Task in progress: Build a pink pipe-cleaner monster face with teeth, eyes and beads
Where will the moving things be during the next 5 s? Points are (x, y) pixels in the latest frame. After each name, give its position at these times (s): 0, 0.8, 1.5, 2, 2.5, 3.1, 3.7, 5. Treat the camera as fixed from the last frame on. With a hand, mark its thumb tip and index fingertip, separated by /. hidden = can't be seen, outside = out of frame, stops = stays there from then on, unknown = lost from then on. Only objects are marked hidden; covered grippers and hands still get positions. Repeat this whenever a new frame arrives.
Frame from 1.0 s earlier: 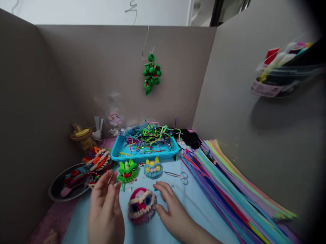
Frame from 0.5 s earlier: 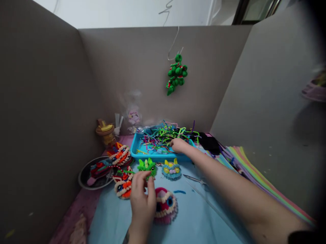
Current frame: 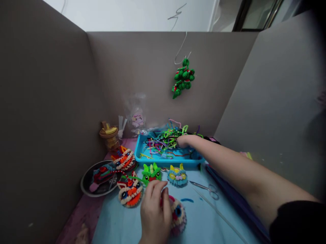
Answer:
clear plastic bag with cartoon print: (152, 131) (144, 121) (156, 147) (172, 150) (171, 149) (175, 147) (188, 158) (190, 170)
left hand: (165, 192)/(168, 184) (156, 187)/(160, 184) (151, 179)/(147, 172) (160, 184)/(160, 173) (158, 181)/(152, 168) (157, 182)/(148, 169) (171, 195)/(151, 166) (149, 191)/(136, 164)
right hand: (172, 143)/(174, 142) (139, 129)/(137, 129) (176, 174)/(167, 161) (173, 178)/(174, 170) (177, 166)/(181, 169) (179, 163)/(181, 168) (197, 152)/(197, 152) (242, 144)/(245, 145)

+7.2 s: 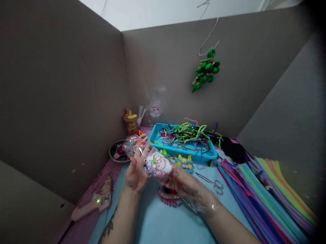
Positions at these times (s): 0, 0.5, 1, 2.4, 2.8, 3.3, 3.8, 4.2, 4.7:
clear plastic bag with cartoon print: (159, 165) (166, 172) (168, 171) (162, 162) (162, 163) (163, 163) (163, 163) (166, 164) (167, 165)
left hand: (132, 155)/(140, 140) (144, 157)/(154, 147) (150, 157)/(158, 151) (146, 158)/(157, 148) (147, 158)/(158, 147) (149, 158)/(158, 149) (150, 158)/(158, 149) (155, 159)/(166, 152) (158, 160)/(167, 155)
right hand: (174, 170)/(161, 165) (161, 181)/(160, 165) (160, 183)/(155, 171) (192, 170)/(183, 163) (185, 169)/(178, 169) (189, 177)/(182, 176) (189, 175)/(184, 176) (183, 171)/(179, 175) (179, 174)/(177, 179)

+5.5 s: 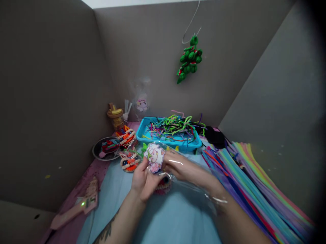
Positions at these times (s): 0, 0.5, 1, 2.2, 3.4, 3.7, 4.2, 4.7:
clear plastic bag with cartoon print: (156, 159) (161, 159) (149, 138) (151, 115) stops
small yellow pom-pom bead: hidden (186, 169) (243, 134) (196, 138) (160, 182) stops
small yellow pom-pom bead: hidden hidden (247, 134) hidden (163, 181) stops
left hand: (148, 156)/(158, 150) (150, 157)/(161, 150) (132, 149)/(144, 136) (163, 113)/(167, 116) (158, 184)/(161, 178) (154, 184)/(155, 181) (155, 185)/(156, 180) (156, 187)/(162, 185)
right hand: (165, 166)/(162, 171) (187, 163)/(188, 170) (241, 130)/(243, 133) (197, 134)/(195, 139) (164, 184)/(161, 179) (171, 183)/(167, 183) (172, 184)/(166, 184) (170, 188)/(162, 183)

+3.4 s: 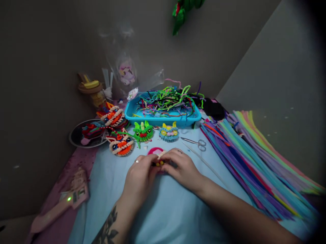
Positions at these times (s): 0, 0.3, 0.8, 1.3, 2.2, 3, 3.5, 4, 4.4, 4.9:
left hand: (155, 166)/(158, 159) (150, 167)/(151, 163) (152, 168)/(153, 162) (154, 171)/(160, 167) (161, 171)/(158, 151) (159, 166)/(158, 153) (159, 166)/(160, 156) (153, 171)/(148, 151) (151, 167)/(146, 152) (151, 167)/(149, 154)
right hand: (163, 165)/(159, 161) (171, 162)/(166, 163) (171, 164)/(165, 165) (170, 169)/(160, 165) (166, 165)/(159, 151) (165, 164)/(159, 154) (166, 163)/(159, 154) (165, 164)/(157, 157) stops

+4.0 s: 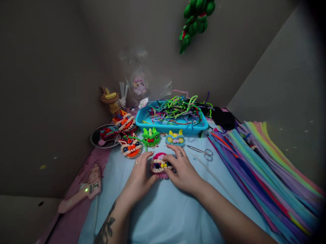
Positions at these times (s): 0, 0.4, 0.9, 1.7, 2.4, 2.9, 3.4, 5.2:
pink hot glue gun: (92, 186) (92, 186) (92, 186) (91, 187) (83, 188) (118, 189) (153, 191) hidden
small yellow pom-pom bead: (166, 165) (165, 166) (166, 166) (165, 166) hidden hidden (171, 163) (172, 163)
left hand: (158, 174)/(154, 154) (156, 169)/(153, 156) (156, 169)/(155, 158) (73, 200)/(77, 197) (72, 197)/(77, 193) unknown
right hand: (169, 168)/(162, 161) (168, 167)/(161, 161) (168, 168)/(162, 161) (170, 167)/(166, 167) (165, 167)/(163, 167) (167, 167)/(164, 168) (173, 163)/(175, 166) (173, 163)/(175, 166)

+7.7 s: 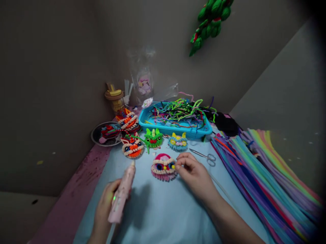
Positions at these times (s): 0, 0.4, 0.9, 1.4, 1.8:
pink hot glue gun: (122, 194) (166, 207) (164, 204) (163, 203) (165, 202)
small yellow pom-pom bead: (173, 167) (185, 165) (183, 169) stops
left hand: (125, 191)/(125, 185) (167, 205)/(164, 204) (164, 202)/(162, 201) (163, 202)/(161, 203) (166, 202)/(165, 201)
right hand: (176, 165)/(177, 169) (185, 166)/(183, 166) stops

